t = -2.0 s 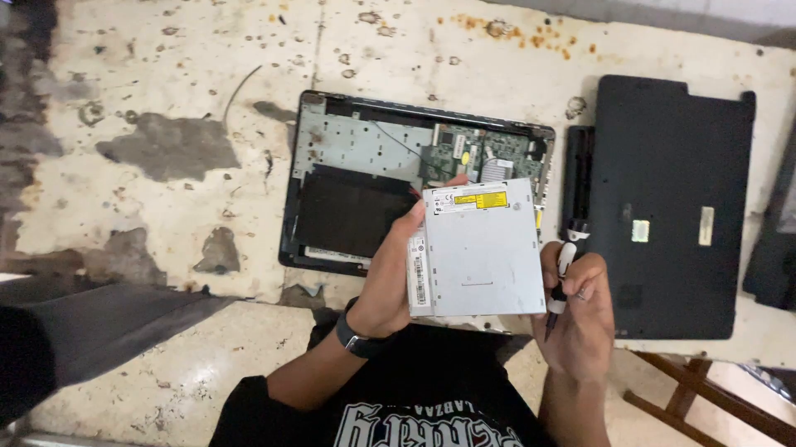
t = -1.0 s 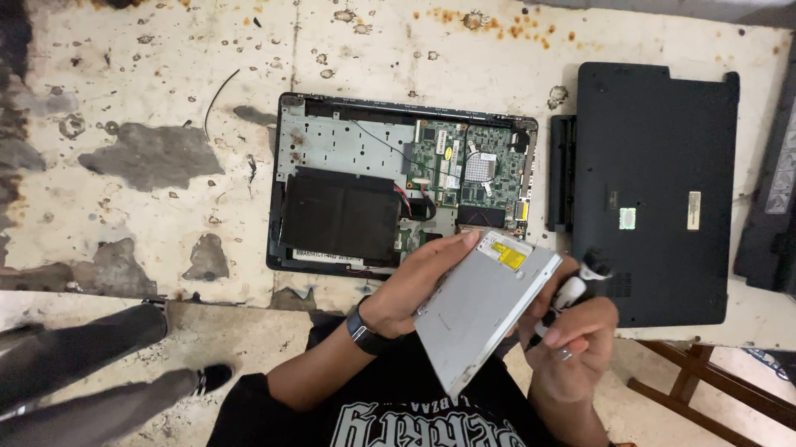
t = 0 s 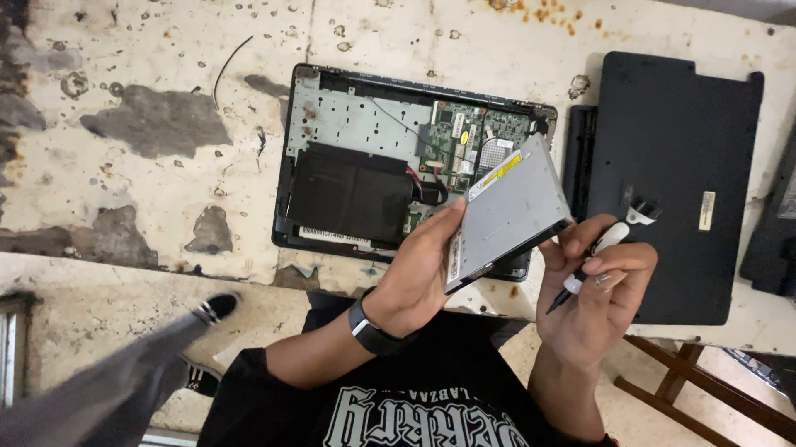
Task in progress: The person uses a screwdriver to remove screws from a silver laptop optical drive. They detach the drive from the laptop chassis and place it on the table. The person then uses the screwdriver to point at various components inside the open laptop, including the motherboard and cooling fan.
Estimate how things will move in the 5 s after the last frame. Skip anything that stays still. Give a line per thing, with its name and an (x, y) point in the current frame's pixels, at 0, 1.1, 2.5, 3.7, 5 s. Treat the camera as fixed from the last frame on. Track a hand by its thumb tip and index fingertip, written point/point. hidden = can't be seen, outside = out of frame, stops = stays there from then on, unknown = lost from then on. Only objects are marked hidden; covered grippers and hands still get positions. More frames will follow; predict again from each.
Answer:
silver laptop optical drive: (507, 214) (490, 204) (480, 245) (452, 220) (451, 233)
black and white screwdriver: (601, 248) (640, 241) (590, 304) (598, 290) (530, 260)
small metal bracket: (602, 278) (615, 254) (532, 290) (554, 281) (474, 268)
left hand: (459, 201)/(492, 195) (404, 174)/(452, 156) (441, 248)/(461, 249) (437, 251)/(438, 252) (439, 250)/(459, 257)
right hand: (603, 274)/(596, 267) (630, 254)/(624, 250) (536, 288)/(533, 311) (546, 278)/(548, 287) (481, 269)/(487, 270)

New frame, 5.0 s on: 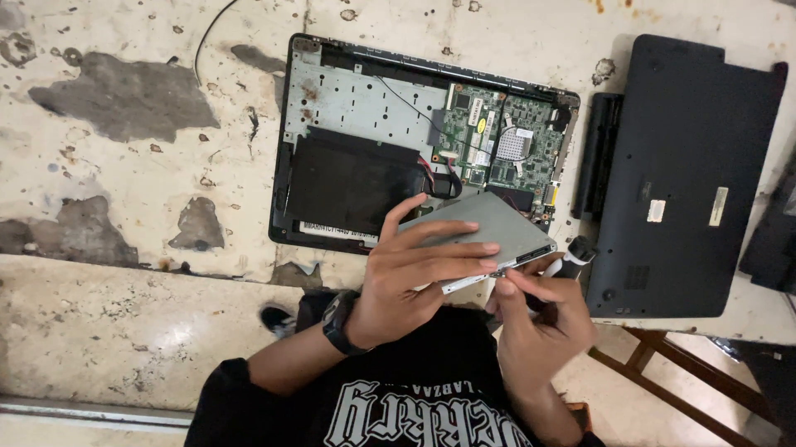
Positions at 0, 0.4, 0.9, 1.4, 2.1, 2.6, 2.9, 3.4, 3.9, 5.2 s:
silver laptop optical drive: (479, 241) (476, 240) (477, 241) (478, 243) (475, 245) (469, 246) (469, 247) (471, 246) (486, 248) (522, 248)
black and white screwdriver: (560, 268) (562, 252) (559, 247) (575, 262) (568, 230) (568, 231) (567, 230) (569, 231) (571, 318) (579, 232)
small metal bracket: (498, 274) (500, 272) (502, 275) (496, 276) (494, 286) (491, 286) (489, 286) (488, 284) hidden (566, 254)
left hand: (464, 258)/(490, 269) (466, 258)/(489, 263) (468, 256)/(490, 263) (487, 279)/(493, 272) (478, 281)/(486, 274) (481, 284)/(482, 273) (479, 285)/(479, 272) (481, 284)/(482, 271) (489, 274)/(489, 254) (528, 306)/(536, 238)
right hand: (506, 277)/(511, 277) (520, 271)/(518, 278) (525, 275)/(514, 282) (516, 267)/(527, 272) (509, 279)/(529, 262) (501, 278)/(523, 269) (500, 278)/(523, 269) (505, 272)/(522, 266) (491, 282)/(541, 291) (578, 259)/(565, 264)

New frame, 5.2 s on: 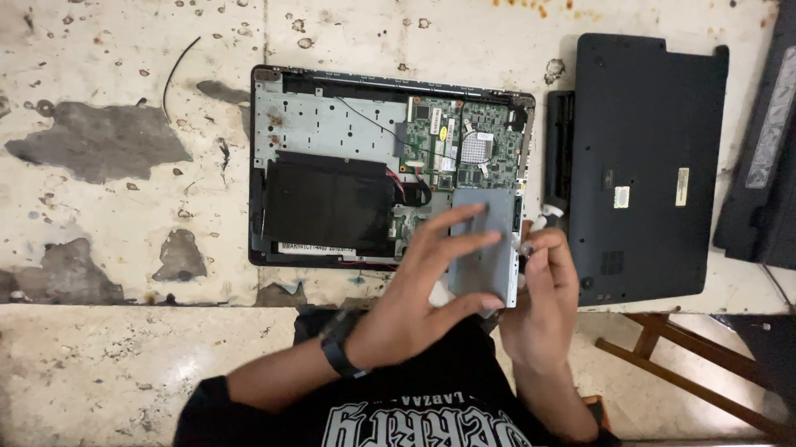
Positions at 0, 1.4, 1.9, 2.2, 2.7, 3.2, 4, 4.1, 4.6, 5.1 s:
silver laptop optical drive: (485, 248) (454, 262) (434, 253) (453, 252) (446, 250) (444, 260) (441, 264) (441, 264) (439, 263) (454, 258)
black and white screwdriver: (539, 227) (591, 218) (549, 219) (550, 217) (555, 218) (528, 215) (537, 260) (539, 260) (545, 258) (544, 254)
small metal bracket: (529, 250) (521, 258) (477, 250) (476, 249) (474, 248) (466, 263) (464, 273) stops
left hand: (493, 303)/(495, 237) (439, 264)/(451, 243) (445, 279)/(441, 242) (456, 271)/(457, 238) (457, 259)/(450, 253) (459, 273)/(455, 257) (455, 285)/(452, 262) (455, 283)/(452, 262) (457, 282)/(449, 264) (447, 282)/(452, 263)
right hand: (539, 253)/(530, 259) (534, 252)/(535, 253) (489, 253)/(484, 247) (482, 255)/(481, 248) (494, 251)/(482, 240) (497, 273)/(478, 254) (507, 301)/(480, 265) (504, 298)/(478, 265) (507, 299)/(483, 267) (496, 288)/(482, 264)

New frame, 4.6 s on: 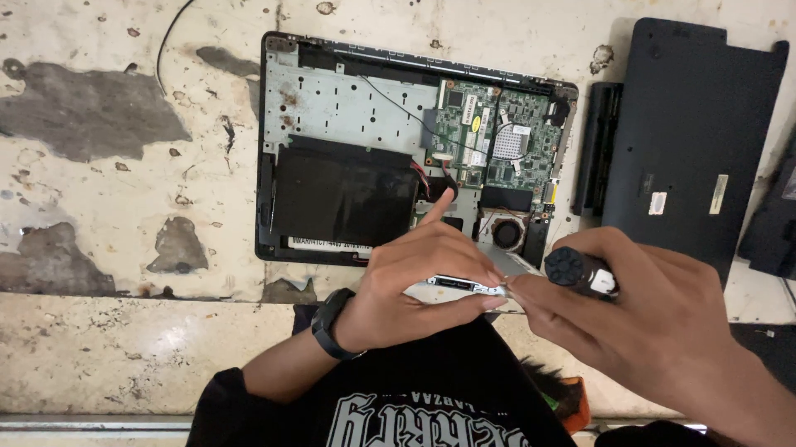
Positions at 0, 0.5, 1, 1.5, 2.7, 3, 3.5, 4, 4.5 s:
silver laptop optical drive: (480, 281) (497, 275) (498, 271) (505, 278) (493, 262) (499, 260) (510, 259) (506, 258) (503, 261)
black and white screwdriver: (588, 274) (589, 271) (590, 261) hidden outside outside (664, 251) (648, 238) (643, 237)
left hand: (498, 301)/(494, 284) (486, 300)/(496, 282) (485, 296)/(497, 281) (480, 294)/(495, 277) (476, 276)/(486, 259) (477, 274)/(489, 260) (486, 279)/(497, 261) (482, 280)/(496, 262) (479, 280)/(493, 262)
right hand: (540, 313)/(518, 280) (530, 302)/(518, 276) (529, 298)/(517, 267) (638, 234)/(606, 180) outside outside (658, 261)/(777, 213) (642, 243)/(755, 198) (639, 239)/(747, 199)

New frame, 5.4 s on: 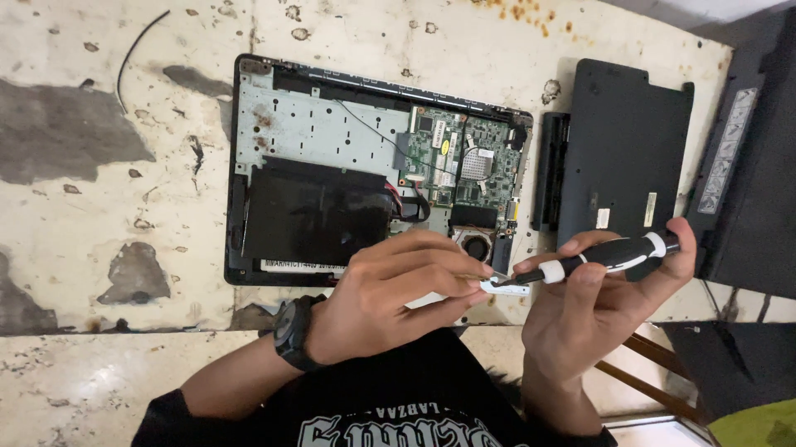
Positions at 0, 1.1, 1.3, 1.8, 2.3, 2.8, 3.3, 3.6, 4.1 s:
silver laptop optical drive: (490, 284) (508, 272) (506, 270) (513, 272) stops
black and white screwdriver: (595, 258) (619, 242) (605, 241) (605, 246) (620, 263) (629, 289) (626, 299) (628, 302) (629, 306)
left hand: (480, 302)/(471, 296) (504, 285)/(517, 263) (499, 284)/(512, 258) (498, 281)/(508, 263) (493, 274)/(508, 257) (493, 273)/(508, 259) (492, 274)/(506, 265) stops
right hand: (596, 263)/(679, 232) (623, 245)/(697, 214) (607, 242)/(684, 212) (608, 249)/(684, 221) (629, 269)/(709, 253) (622, 298)/(718, 298) (621, 303)/(724, 316) (624, 308)/(729, 314) (619, 303)/(729, 321)

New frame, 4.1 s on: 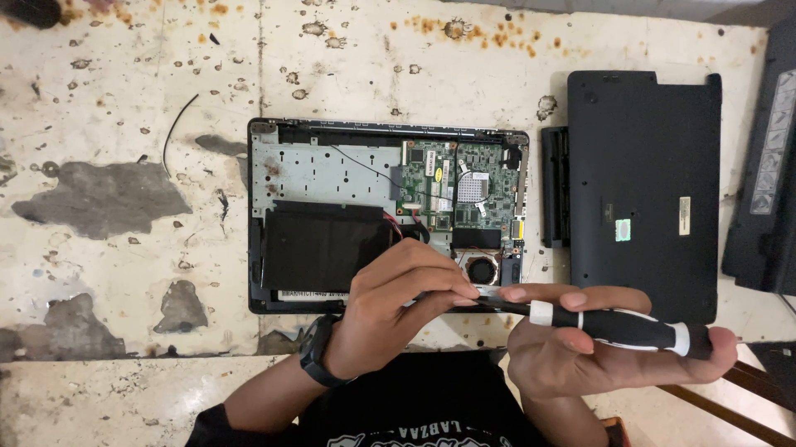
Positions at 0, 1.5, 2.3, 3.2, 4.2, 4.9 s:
silver laptop optical drive: (483, 293) (451, 308) (432, 303) (414, 305) (401, 307) (400, 313)
black and white screwdriver: (599, 324) (595, 342) (584, 350) (569, 351) (531, 338) (536, 351)
left hand: (462, 296)/(474, 287) (454, 306)/(463, 295) (450, 299)/(450, 286) (446, 307)/(445, 285) (444, 311)/(435, 283) (441, 317)/(430, 297)
right hand: (594, 321)/(703, 338) (583, 346)/(696, 373) (649, 359)/(549, 323) (555, 352)/(529, 312) (576, 345)/(520, 299) (538, 382)/(543, 303)

